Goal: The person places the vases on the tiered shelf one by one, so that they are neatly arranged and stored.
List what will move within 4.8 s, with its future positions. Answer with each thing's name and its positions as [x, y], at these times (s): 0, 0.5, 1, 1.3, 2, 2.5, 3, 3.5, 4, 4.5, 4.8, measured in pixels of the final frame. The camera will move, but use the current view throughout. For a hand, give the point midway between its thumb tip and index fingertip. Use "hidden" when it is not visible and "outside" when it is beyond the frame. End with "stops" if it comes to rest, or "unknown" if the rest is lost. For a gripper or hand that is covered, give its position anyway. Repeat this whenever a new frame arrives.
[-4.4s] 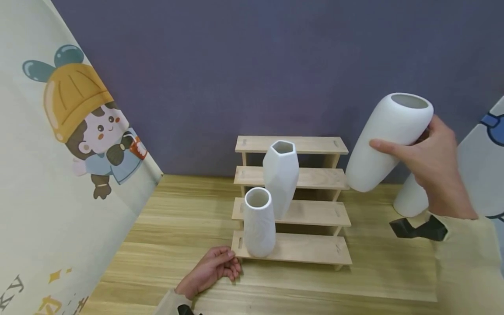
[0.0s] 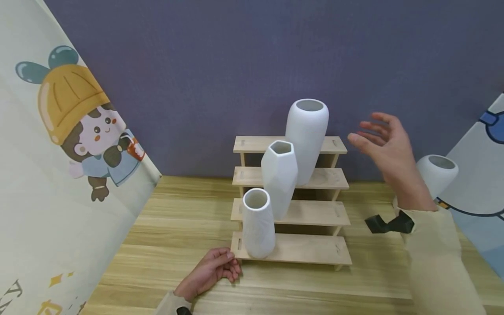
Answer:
smaller smooth white vase: [430, 182] [430, 182] [430, 182] [430, 182] [430, 182] [426, 185] [424, 184] [424, 185] [427, 182] [438, 165] [440, 153]
right hand: [366, 122] [405, 132] [441, 144] [458, 153] [457, 167] [449, 169] [442, 170] [440, 168] [444, 164] [452, 143] [453, 126]

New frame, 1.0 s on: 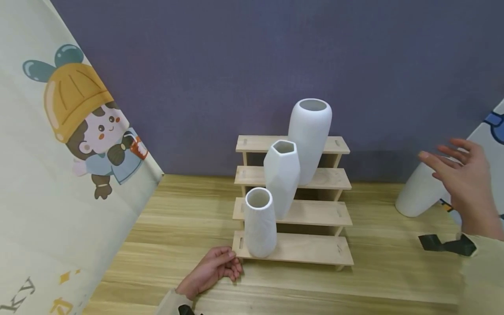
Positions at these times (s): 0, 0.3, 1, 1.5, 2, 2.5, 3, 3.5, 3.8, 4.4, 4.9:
smaller smooth white vase: [424, 187] [424, 187] [424, 187] [430, 186] [428, 185] [428, 186] [431, 183] [442, 166] [444, 154] [428, 121] [428, 107]
right hand: [445, 144] [462, 154] [461, 168] [453, 170] [446, 171] [444, 169] [448, 165] [457, 144] [458, 127] [440, 100] [435, 84]

